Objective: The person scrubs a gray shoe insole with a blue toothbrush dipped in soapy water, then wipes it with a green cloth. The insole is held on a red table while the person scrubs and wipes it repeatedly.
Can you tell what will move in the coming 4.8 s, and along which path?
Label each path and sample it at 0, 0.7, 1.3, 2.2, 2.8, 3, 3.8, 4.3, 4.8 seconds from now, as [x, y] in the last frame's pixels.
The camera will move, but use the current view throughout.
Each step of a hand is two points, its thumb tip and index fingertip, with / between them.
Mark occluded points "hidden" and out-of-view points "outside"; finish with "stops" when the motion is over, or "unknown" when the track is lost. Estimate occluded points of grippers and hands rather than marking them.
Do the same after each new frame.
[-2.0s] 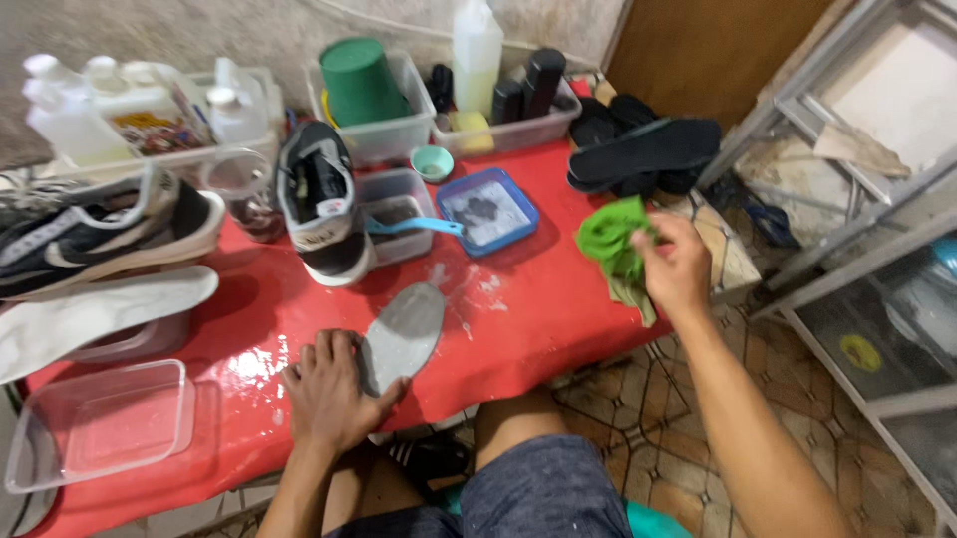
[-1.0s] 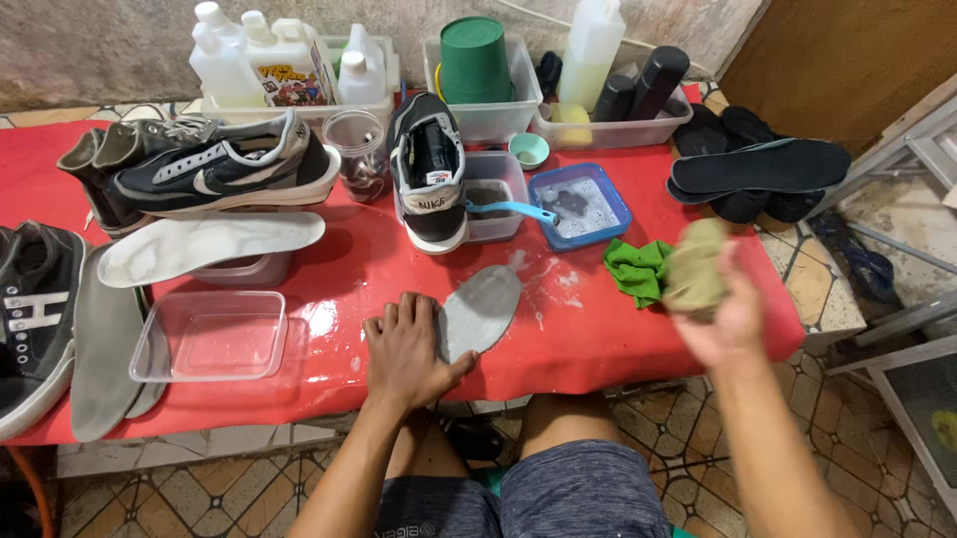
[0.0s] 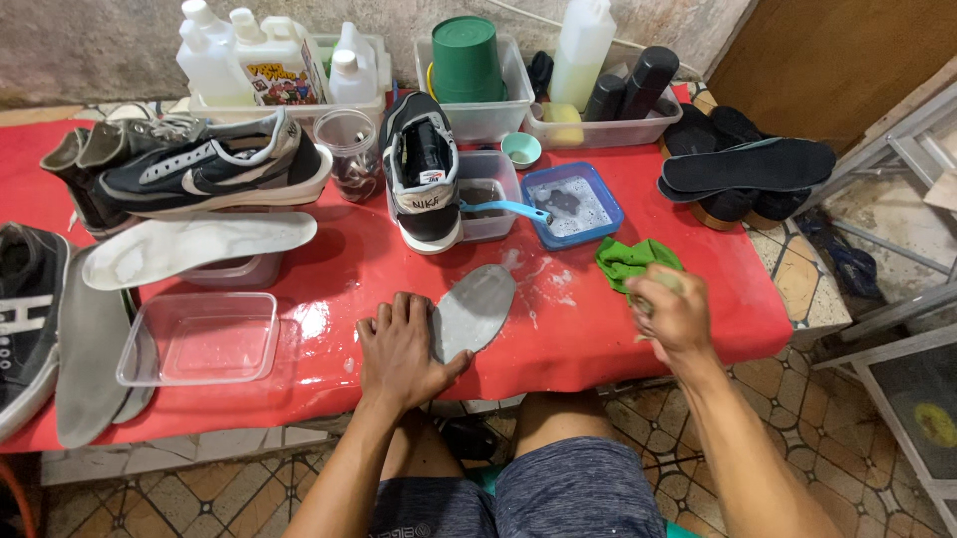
olive khaki cloth: [658, 288] [663, 286] [661, 293] [648, 295] [628, 284] [627, 281] [628, 293] [634, 294] [623, 305]
right hand: [630, 279]/[644, 299] [681, 272]/[668, 271] [630, 275]/[634, 264] [683, 257]/[645, 252] [632, 288]/[642, 247] [622, 297]/[635, 236] [695, 308]/[637, 246] [615, 287]/[594, 287] [653, 275]/[592, 272]

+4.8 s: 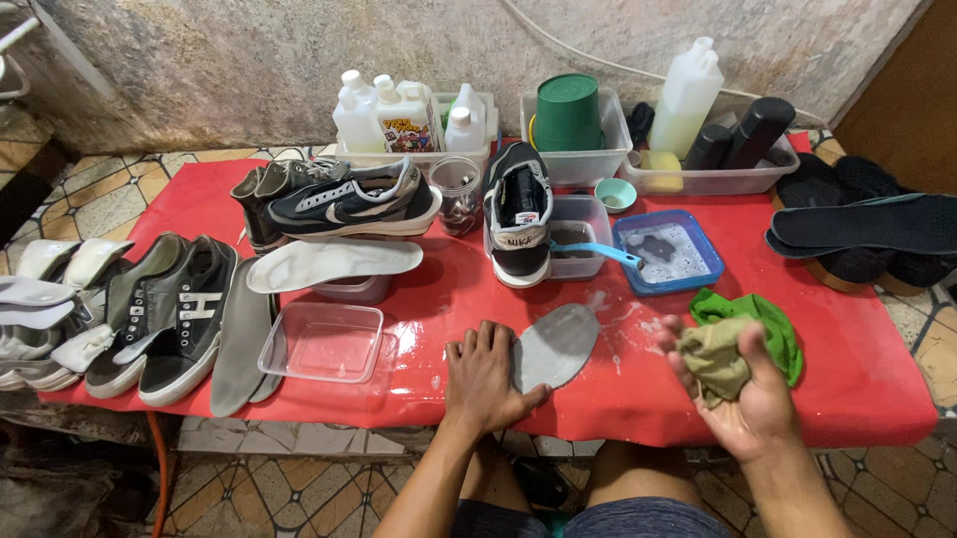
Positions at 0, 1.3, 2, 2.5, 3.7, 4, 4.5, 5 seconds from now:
olive khaki cloth: [716, 357] [746, 361] [679, 346] [576, 327] [566, 320] [560, 324] [552, 346] [564, 310]
right hand: [751, 329]/[683, 320] [722, 328]/[723, 369] [665, 360]/[681, 316] [607, 346]/[600, 321] [572, 338]/[569, 314] [526, 347]/[525, 332] [545, 373]/[537, 347] [575, 322]/[575, 321]

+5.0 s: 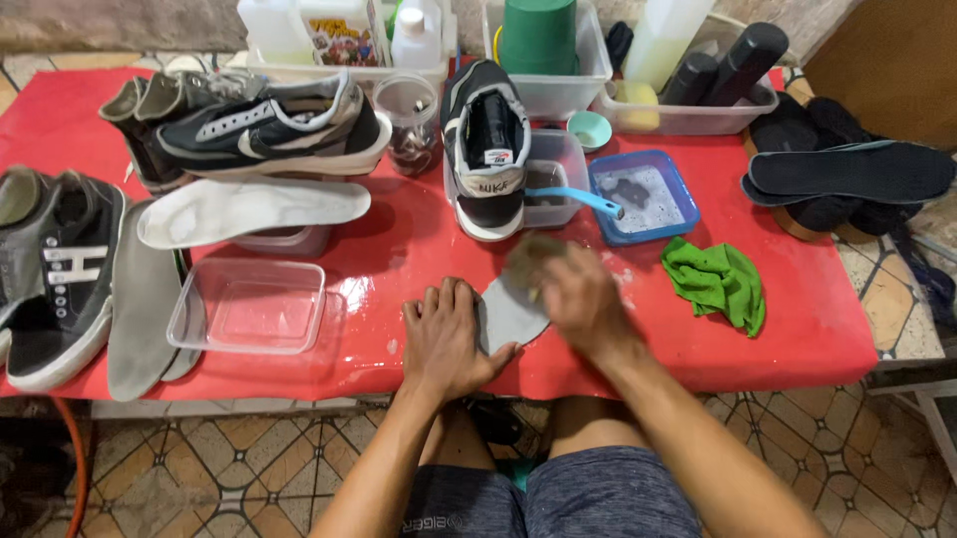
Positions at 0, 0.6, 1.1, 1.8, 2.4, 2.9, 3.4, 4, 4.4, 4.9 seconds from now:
olive khaki cloth: [532, 265] [549, 267] [560, 263] [572, 245] [537, 279] [495, 330] [526, 322] [563, 285] [583, 271] [604, 266]
left hand: [515, 353]/[473, 306] [514, 351]/[470, 307] [517, 352]/[474, 307] [518, 352]/[474, 310] [519, 350]/[474, 306] [500, 365]/[464, 319] [489, 377]/[464, 322] stops
right hand: [544, 278]/[544, 276] [556, 288]/[543, 268] [578, 281]/[570, 264] [579, 263]/[576, 259] [543, 284]/[538, 266] [505, 347]/[479, 333] [555, 349]/[522, 326] [573, 308]/[557, 288] [591, 292]/[582, 279] [605, 282]/[595, 258]

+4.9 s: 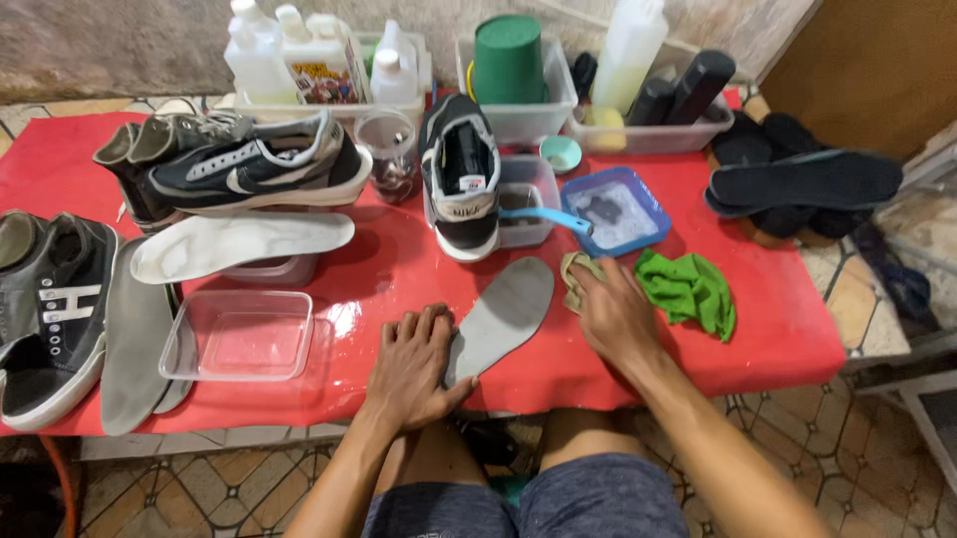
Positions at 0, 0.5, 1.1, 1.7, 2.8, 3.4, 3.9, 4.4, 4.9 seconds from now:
gray shoe insole: [487, 327] [511, 340] [511, 345] [507, 319] [489, 323] [488, 323] [493, 324] [500, 320] [518, 327]
olive khaki cloth: [580, 278] [599, 311] [617, 307] [575, 302] [601, 284] [583, 281] [575, 279] [599, 302] [621, 300]
left hand: [476, 387]/[448, 337] [506, 342]/[480, 327] [576, 411]/[575, 406] [496, 345]/[475, 312] [492, 355]/[462, 316] [489, 353]/[460, 317] [493, 355]/[462, 321] [455, 374]/[467, 340] [467, 346]/[448, 306]
right hand: [582, 293]/[572, 270] [614, 309]/[608, 292] [636, 301]/[627, 290] [568, 322]/[569, 302] [581, 283]/[594, 257] [592, 291]/[583, 263] [586, 293]/[580, 270] [610, 316]/[605, 289] [637, 305]/[634, 278]

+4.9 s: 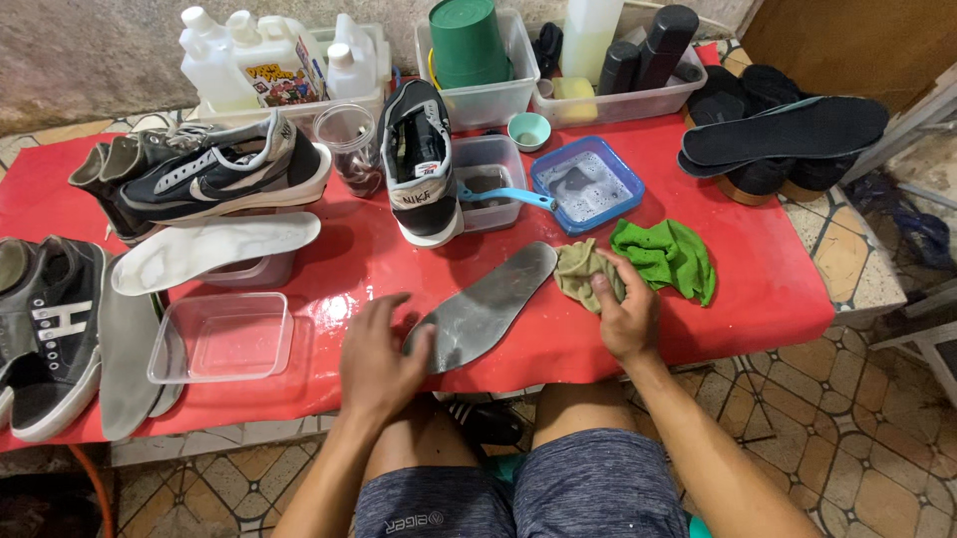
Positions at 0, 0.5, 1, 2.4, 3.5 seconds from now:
gray shoe insole: [478, 309] [501, 280] [494, 280] [481, 303] [511, 353]
olive khaki cloth: [585, 273] [485, 317] [496, 310] [581, 263] [583, 269]
left hand: [429, 332]/[408, 294] [482, 351]/[456, 300] [492, 351]/[455, 299] [492, 348]/[450, 295] [481, 307]/[483, 295]
right hand: [600, 277]/[596, 250] [486, 332]/[468, 311] [492, 332]/[465, 318] [590, 283]/[583, 254] [586, 283]/[579, 259]

